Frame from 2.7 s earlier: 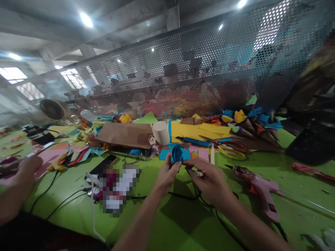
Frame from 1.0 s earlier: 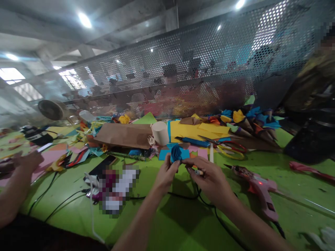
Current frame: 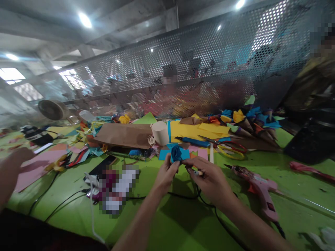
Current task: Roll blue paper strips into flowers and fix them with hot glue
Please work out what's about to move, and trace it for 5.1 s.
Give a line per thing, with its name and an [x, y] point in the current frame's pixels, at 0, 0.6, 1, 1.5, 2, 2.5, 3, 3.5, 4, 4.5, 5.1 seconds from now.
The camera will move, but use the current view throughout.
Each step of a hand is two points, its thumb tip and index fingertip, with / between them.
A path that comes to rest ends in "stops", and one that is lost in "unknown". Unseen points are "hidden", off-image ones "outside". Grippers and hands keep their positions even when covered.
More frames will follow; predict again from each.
blue rolled paper flower: [176, 153] [176, 154] [176, 155] [177, 154] [176, 155] [176, 155] [176, 156] [175, 162] stops
left hand: [179, 160]/[178, 161] [179, 160]/[179, 158] [178, 161]/[178, 159] [179, 161]/[177, 160] [179, 162]/[180, 160] [178, 163]/[179, 161] [178, 162]/[180, 157] [176, 169]/[179, 166] [176, 171]/[181, 163] [178, 171]/[184, 160] [177, 171]/[185, 161]
right hand: [190, 169]/[180, 164] [192, 168]/[182, 162] [192, 168]/[181, 164] [192, 170]/[180, 164] [192, 168]/[181, 163] [192, 169]/[181, 168] [192, 168]/[182, 166] [193, 164]/[183, 161] [200, 161]/[186, 153] [250, 182]/[252, 181] [256, 194]/[269, 202]

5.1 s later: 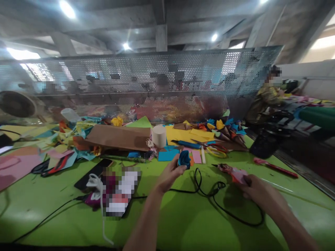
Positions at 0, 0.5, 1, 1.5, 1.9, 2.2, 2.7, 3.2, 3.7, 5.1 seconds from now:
pink hot glue gun: [236, 175] [237, 167] [226, 167] [220, 165] [217, 162] [218, 162] [219, 163] [219, 163] [226, 164] hidden
right hand: [237, 182]/[245, 187] [235, 177]/[237, 172] [227, 171]/[221, 176] [219, 170]/[218, 179] [217, 170]/[215, 173] [216, 170]/[211, 170] [217, 170]/[213, 171] [217, 171]/[215, 173] [226, 164]/[228, 175] [195, 169]/[191, 170]

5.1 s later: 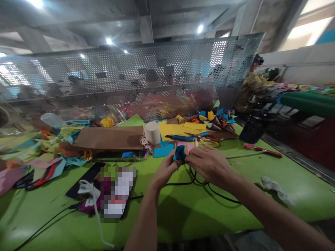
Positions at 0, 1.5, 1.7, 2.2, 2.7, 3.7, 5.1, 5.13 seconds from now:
left hand: [182, 161]/[184, 153] [183, 160]/[185, 155] [183, 160]/[184, 155] [182, 159]/[182, 155] [180, 155]/[181, 153] [183, 158]/[183, 155] stops

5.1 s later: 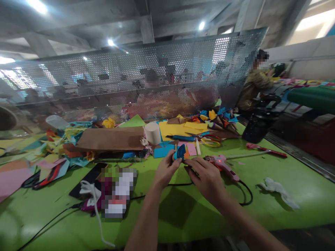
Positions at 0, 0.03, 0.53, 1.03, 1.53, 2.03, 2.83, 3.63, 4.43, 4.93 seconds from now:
pink hot glue gun: [220, 163] [220, 163] [220, 163] [221, 157] [223, 151] [210, 155] [209, 155] [209, 156] [212, 156] [222, 161]
right hand: [189, 167]/[183, 163] [189, 167]/[183, 163] [209, 162]/[207, 161] unknown

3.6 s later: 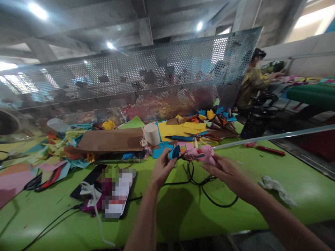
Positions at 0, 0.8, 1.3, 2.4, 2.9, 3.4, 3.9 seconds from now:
pink hot glue gun: [205, 155] [207, 155] [220, 160] [223, 164] stops
right hand: [201, 163]/[206, 169] [206, 164]/[213, 171] [221, 162]/[226, 171] [182, 160]/[179, 160] [183, 160]/[181, 161] stops

